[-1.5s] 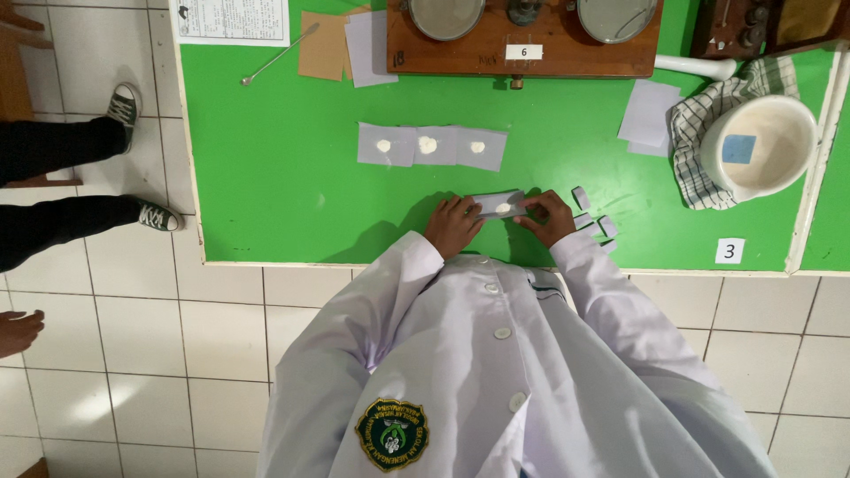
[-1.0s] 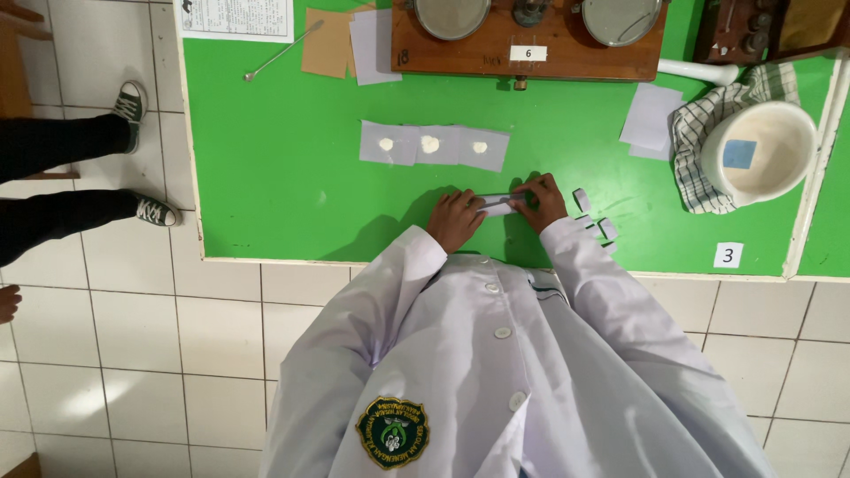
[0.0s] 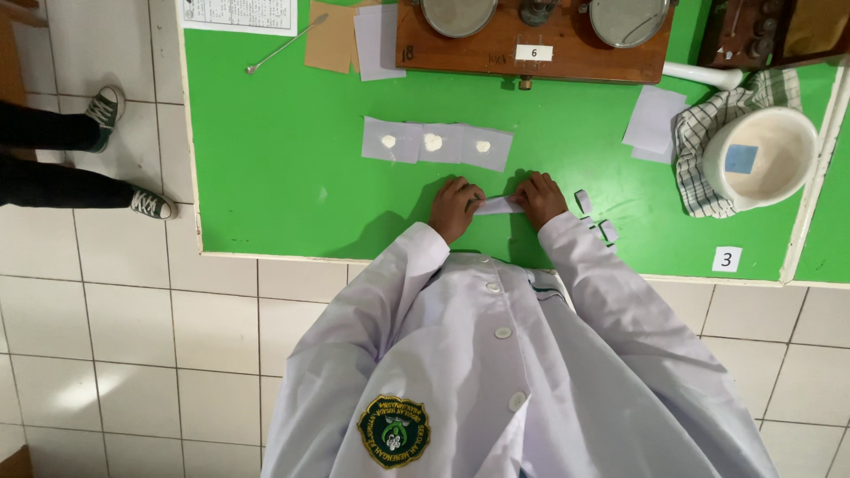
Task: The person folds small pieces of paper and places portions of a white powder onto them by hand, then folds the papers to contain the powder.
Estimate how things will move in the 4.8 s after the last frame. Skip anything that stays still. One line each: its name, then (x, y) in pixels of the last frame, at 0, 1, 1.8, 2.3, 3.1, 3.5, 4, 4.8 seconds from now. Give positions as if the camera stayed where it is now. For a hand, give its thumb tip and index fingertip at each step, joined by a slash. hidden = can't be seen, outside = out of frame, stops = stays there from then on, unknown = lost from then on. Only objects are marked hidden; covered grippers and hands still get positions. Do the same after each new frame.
left hand: (480, 202)/(481, 199) (479, 200)/(480, 197) (477, 200)/(490, 197) (485, 207)/(489, 206) (482, 226)/(487, 208) (478, 225)/(490, 205) (470, 229)/(487, 207) (472, 231)/(486, 208)
right hand: (509, 196)/(520, 191) (511, 197)/(515, 193) (513, 189)/(510, 191) (515, 205)/(511, 203) (487, 222)/(486, 195) (509, 234)/(507, 199) (516, 237)/(511, 201) (511, 200)/(514, 191)

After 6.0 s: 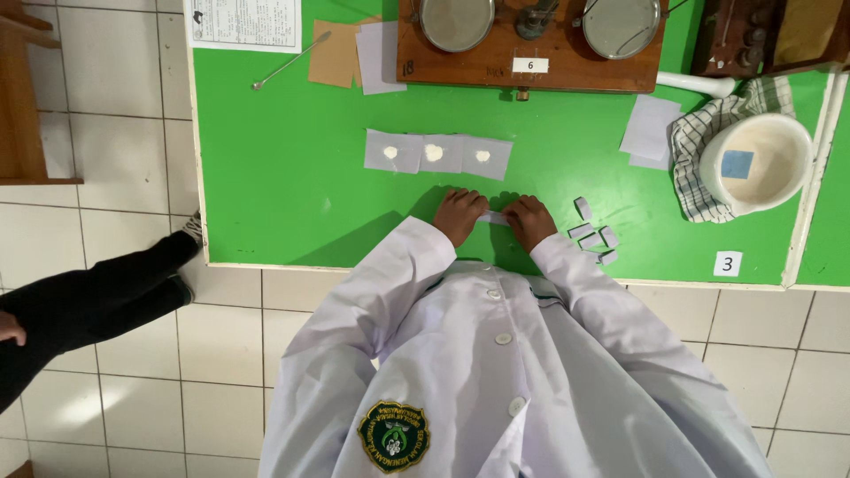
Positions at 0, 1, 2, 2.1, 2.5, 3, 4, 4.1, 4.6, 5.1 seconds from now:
lavender powder paper: (495, 216) (501, 207) (493, 199) (492, 199) (495, 199) (493, 198) (494, 206) stops
left hand: (482, 209)/(480, 211) (490, 196)/(494, 195) (499, 218)/(499, 203) (497, 214)/(495, 200) (494, 207)/(493, 202) (497, 210)/(491, 198) (488, 204)/(488, 196) (484, 203)/(486, 198) stops

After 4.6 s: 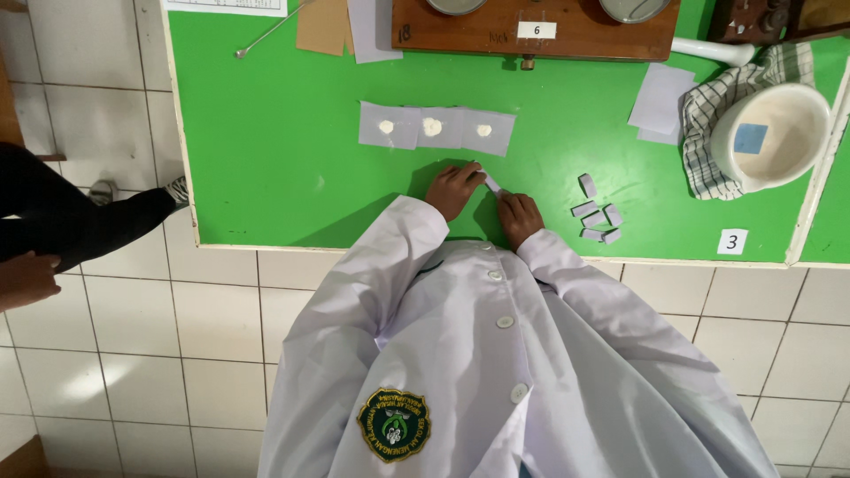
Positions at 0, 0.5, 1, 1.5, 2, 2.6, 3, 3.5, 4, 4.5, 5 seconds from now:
left hand: (481, 178)/(481, 178) (480, 178)/(481, 179) (486, 176)/(484, 175) (491, 210)/(503, 182) (486, 205)/(502, 184) (485, 208)/(499, 187) (485, 208)/(499, 188) (484, 207)/(504, 184) (486, 205)/(501, 178) (489, 207)/(507, 180) (495, 212)/(507, 181)
right hand: (498, 202)/(497, 200) (498, 203)/(497, 199) (499, 203)/(497, 198) (497, 204)/(496, 197) (499, 212)/(501, 202) (503, 198)/(511, 193) (507, 196)/(514, 194) (503, 192)/(513, 195) (506, 186)/(514, 182) (510, 180)/(517, 176) (510, 185)/(517, 175)

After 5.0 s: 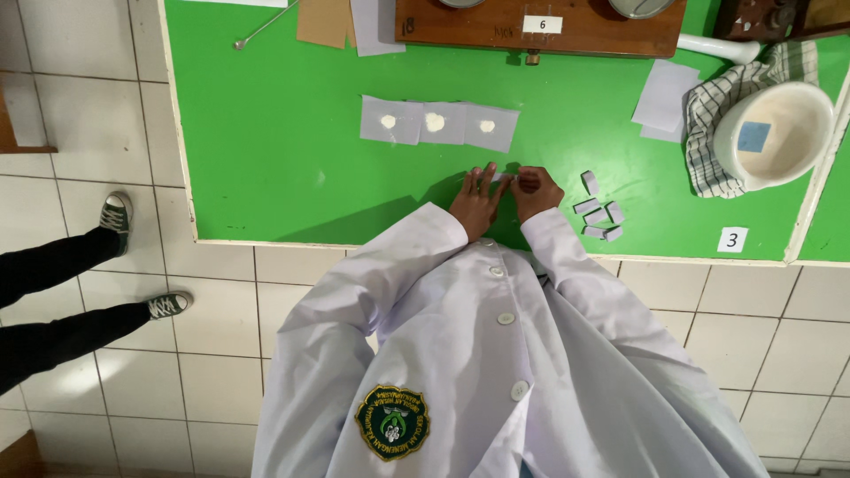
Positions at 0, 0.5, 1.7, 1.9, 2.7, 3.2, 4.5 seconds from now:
lavender powder paper: (499, 177) (498, 175) (498, 175) (501, 178) (506, 232) (501, 229) (482, 201)
left hand: (495, 210)/(508, 178) (488, 201)/(503, 169) (489, 203)/(497, 182) (492, 196)/(499, 169) (506, 242)/(510, 226) (506, 236)/(507, 222) (475, 196)/(482, 187)
right hand: (511, 182)/(518, 173) (508, 178)/(509, 170) (504, 177)/(503, 175) (509, 177)/(509, 175) (501, 232)/(503, 222) (501, 231)/(496, 216) (487, 210)/(492, 192)

